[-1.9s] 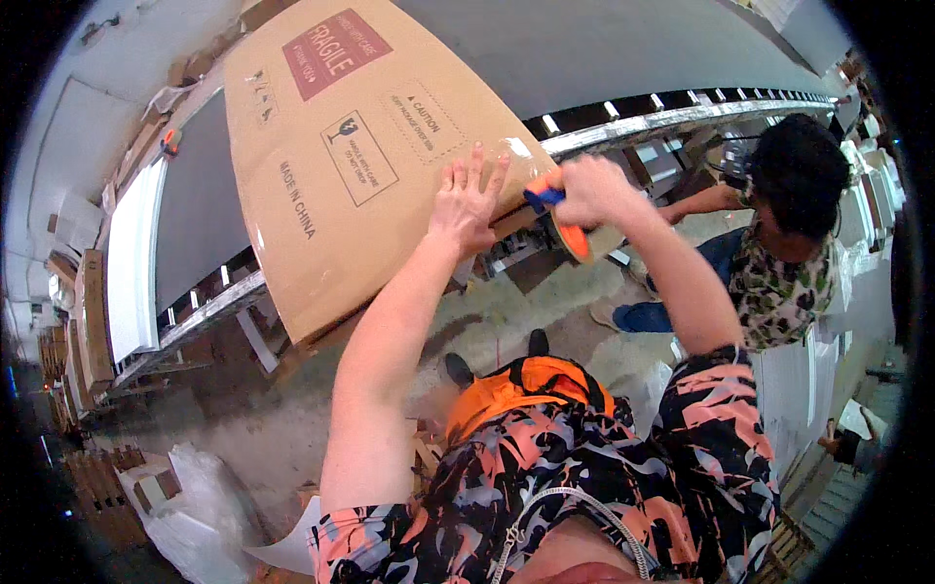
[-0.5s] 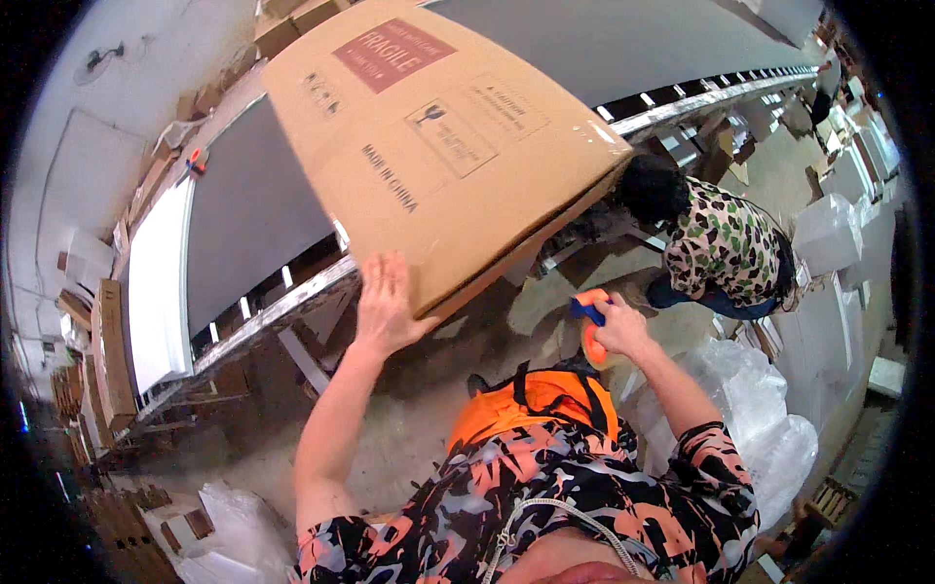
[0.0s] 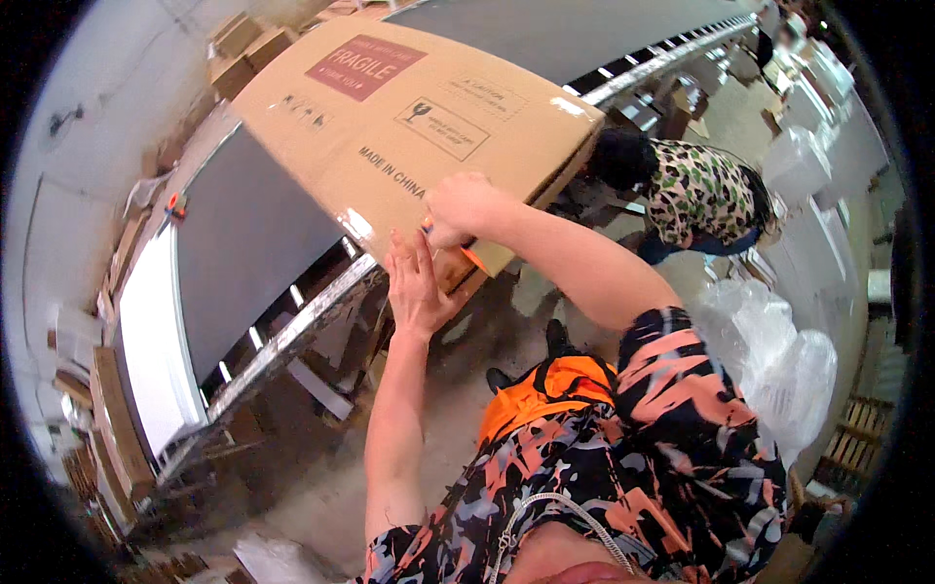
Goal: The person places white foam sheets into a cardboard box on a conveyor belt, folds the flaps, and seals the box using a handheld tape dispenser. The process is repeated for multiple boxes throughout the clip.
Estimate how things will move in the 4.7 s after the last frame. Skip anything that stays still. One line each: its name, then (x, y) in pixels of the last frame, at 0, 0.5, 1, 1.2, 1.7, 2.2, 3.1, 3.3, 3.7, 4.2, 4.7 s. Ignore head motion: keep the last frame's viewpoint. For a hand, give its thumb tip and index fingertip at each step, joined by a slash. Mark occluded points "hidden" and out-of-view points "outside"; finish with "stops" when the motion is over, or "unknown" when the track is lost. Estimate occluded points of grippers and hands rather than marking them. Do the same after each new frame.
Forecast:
large cardboard box with red FRAGILE label: (409, 124) (409, 125) (402, 124) (395, 128) (387, 140) (408, 115) (383, 163) (394, 170) (400, 181) (405, 179) (403, 190)
blue and orange tape dispenser: (460, 248) (512, 291) (598, 118) (590, 98) (580, 219) (526, 200) (375, 339) (356, 309) (454, 318) (354, 313) (427, 335)
left hand: (467, 290)/(414, 227) (449, 291)/(465, 264) (430, 301)/(449, 278) (428, 303)/(446, 280) (421, 310)/(438, 289) (545, 162)/(540, 157) (414, 308)/(425, 308) (413, 306)/(439, 312) (404, 308)/(445, 264) (398, 296)/(440, 263) (399, 307)/(435, 271)
right hand: (455, 242)/(453, 222) (491, 321)/(485, 306) (607, 114)/(580, 92) (598, 89)/(575, 81) (594, 217)/(573, 196) (539, 200)/(534, 182) (376, 344)/(389, 324) (346, 325)/(347, 303) (464, 322)/(476, 292) (349, 319)/(351, 292) (433, 337)/(441, 308)

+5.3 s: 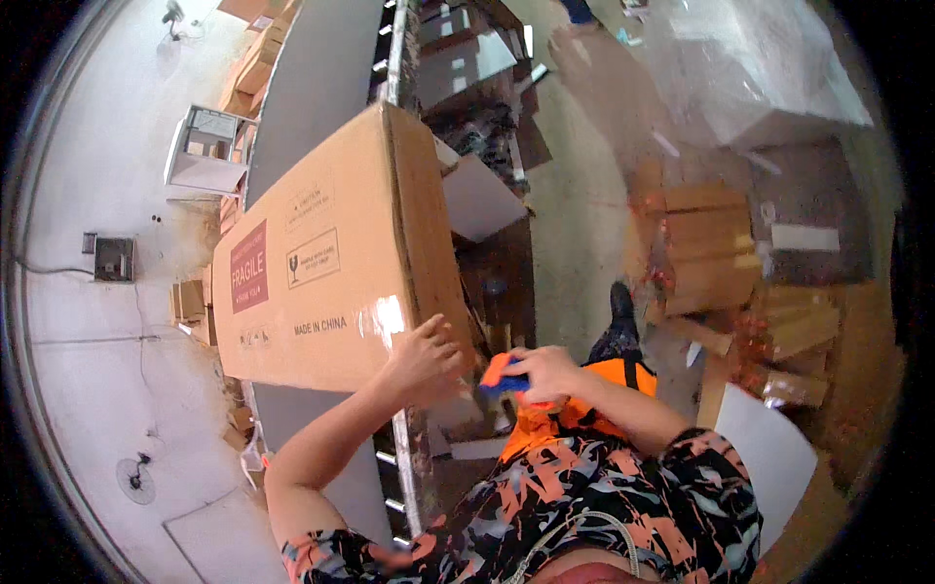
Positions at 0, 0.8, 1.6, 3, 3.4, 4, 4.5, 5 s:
large cardboard box with red FRAGILE label: (304, 266) (301, 270) (289, 245) (288, 292) (298, 327) (293, 320) (308, 289) (289, 299)
blue and orange tape dispenser: (514, 383) (563, 164) (458, 109) (461, 170) (338, 258) (258, 262) stops
left hand: (456, 375)/(450, 350) (430, 190)/(382, 148) (423, 160)/(365, 159) (391, 167)/(372, 163) (383, 398)/(356, 426) (418, 455)/(420, 438) (431, 189)/(402, 187) (305, 369)/(293, 387)
right hand: (517, 394)/(502, 375) (577, 172)/(566, 141) (491, 135)/(463, 166) (500, 183)/(462, 205) (329, 246)/(313, 231) (379, 237)/(362, 233) (310, 147)/(295, 140) (287, 259)/(257, 239)

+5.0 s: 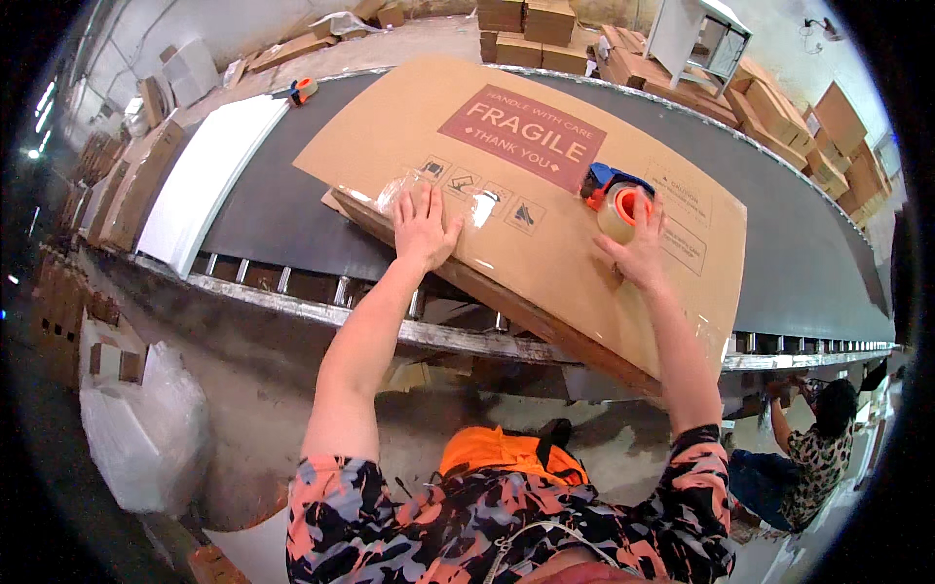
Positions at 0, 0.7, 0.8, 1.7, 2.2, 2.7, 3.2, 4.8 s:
large cardboard box with red FRAGILE label: (548, 190) (568, 204) (559, 201) (541, 195) (513, 186) (507, 216) (510, 271) (511, 248)
blue and orange tape dispenser: (619, 203) (619, 203) (619, 203) (543, 180) (472, 236) stops
left hand: (458, 218)/(432, 187) (340, 187)/(340, 182) (327, 190)/(334, 189) (396, 286)/(380, 256) (403, 142)/(395, 152) (392, 169)/(375, 176) (406, 333)/(365, 329) (461, 395)/(500, 359)
right hand: (607, 235)/(641, 194) (639, 372)/(664, 355) (638, 368)/(662, 350) (567, 174)/(568, 152) (557, 320)/(573, 293) (586, 320)/(628, 305) (638, 382)/(672, 335) (547, 393)/(552, 386)

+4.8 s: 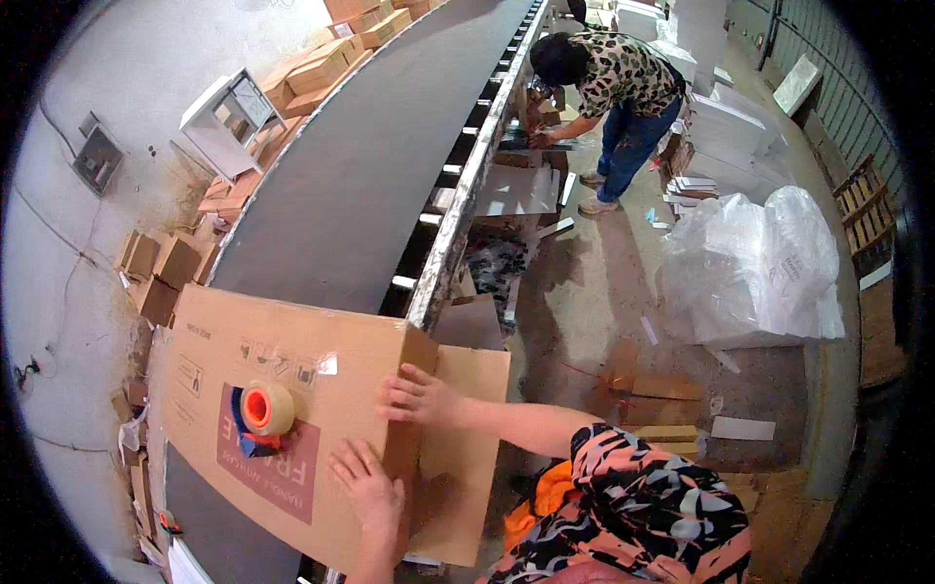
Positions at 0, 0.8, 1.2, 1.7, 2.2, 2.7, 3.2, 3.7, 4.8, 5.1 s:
large cardboard box with red FRAGILE label: (270, 409) (282, 420) (279, 413) (259, 424) (251, 441) (264, 402) (284, 383) (252, 463) (237, 479) (233, 477)
left hand: (402, 480)/(362, 443) (405, 499)/(356, 462) (399, 463)/(357, 421) (394, 463)/(364, 425) (410, 459)/(369, 416) (433, 451)/(380, 412) (388, 549)/(367, 542) outside outside outside
right hand: (408, 406)/(391, 405) (426, 420)/(423, 419) (415, 358)/(403, 343) (311, 355)/(284, 291) (335, 392)/(317, 343) (357, 325)/(390, 297) (383, 280)/(417, 262) (382, 417)/(409, 399) (349, 253)/(344, 233) (356, 257)/(350, 237)

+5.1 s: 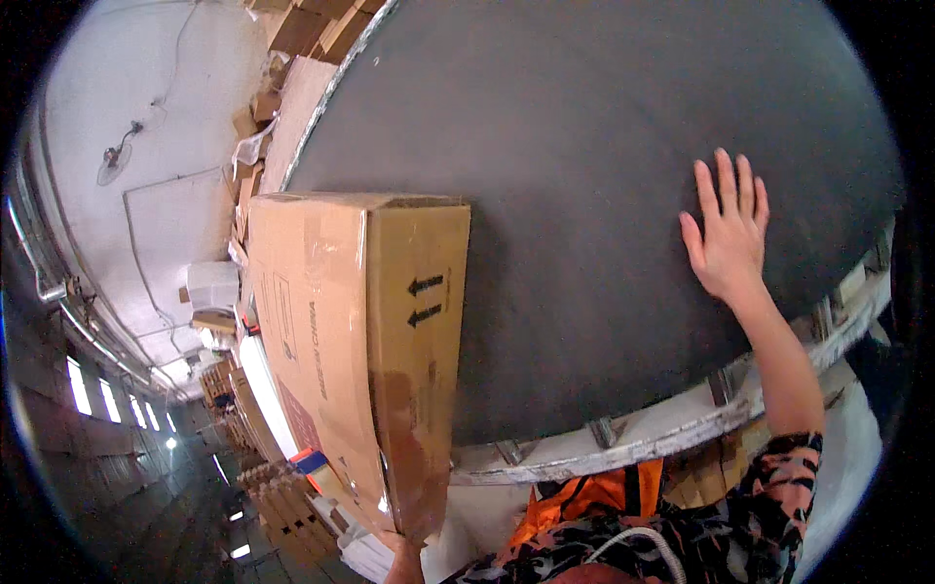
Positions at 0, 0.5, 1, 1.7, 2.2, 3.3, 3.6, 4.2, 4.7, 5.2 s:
large cardboard box with red FRAGILE label: (336, 358) (344, 374) (332, 357) (342, 381) (331, 423) (341, 438) (346, 459) (339, 482) (323, 474) (323, 439)
blue and orange tape dispenser: (311, 467) (311, 467) (311, 467) (311, 467) (311, 467) (311, 467) (311, 467) (311, 467) (311, 467) (339, 455)
left hand: (378, 523)/(388, 519) (376, 523)/(388, 522) (368, 522)/(375, 518) (400, 514)/(386, 515) (311, 447)/(301, 440) (326, 463)/(337, 461) (372, 494)/(361, 486) (419, 515)/(394, 508) (428, 518)/(408, 506) (445, 511)/(422, 502)
right hand: (693, 214)/(706, 163) (693, 229)/(699, 173) (676, 216)/(684, 168) (450, 403)/(456, 364) (397, 504)/(402, 496) (394, 493)/(385, 475) (443, 515)/(409, 510) (504, 524)/(519, 528) (449, 531)/(452, 521) (332, 446)/(316, 438)

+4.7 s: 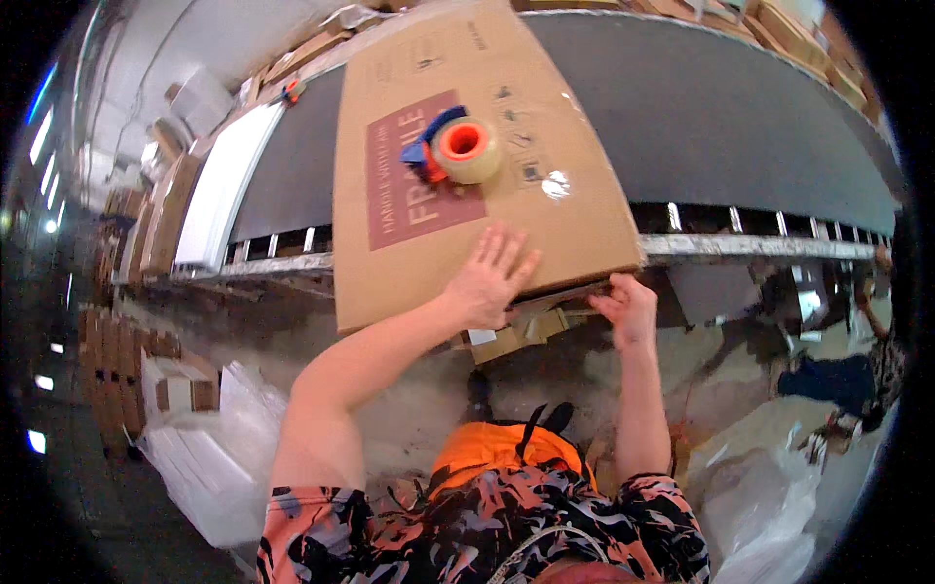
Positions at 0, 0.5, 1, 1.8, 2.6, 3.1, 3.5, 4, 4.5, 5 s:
large cardboard box with red FRAGILE label: (453, 146) (417, 152) (407, 154) (406, 175) (361, 178) (381, 175) (386, 166) (403, 166) (410, 162) (386, 187)
blue and orange tape dispenser: (457, 149) (464, 159) (600, 167) (527, 329) (363, 252) (486, 320) (563, 360) (537, 381) (458, 339) (325, 359)
left hand: (518, 308)/(534, 254) (538, 311)/(554, 258) (529, 304)/(541, 251) (469, 305)/(491, 260) (375, 331)/(349, 268) (368, 326)/(388, 317) (352, 331)/(369, 326) (341, 335)/(358, 328) (530, 288)/(543, 286) (399, 305)/(412, 309)
right hand: (619, 277)/(610, 277) (480, 137)/(457, 122) (610, 160)/(603, 108) (522, 357)/(530, 342) (355, 278)/(365, 244) (381, 359)/(391, 343) (565, 369)/(582, 332) (548, 385)/(553, 338) (469, 343)/(498, 315) (319, 368)/(348, 351)

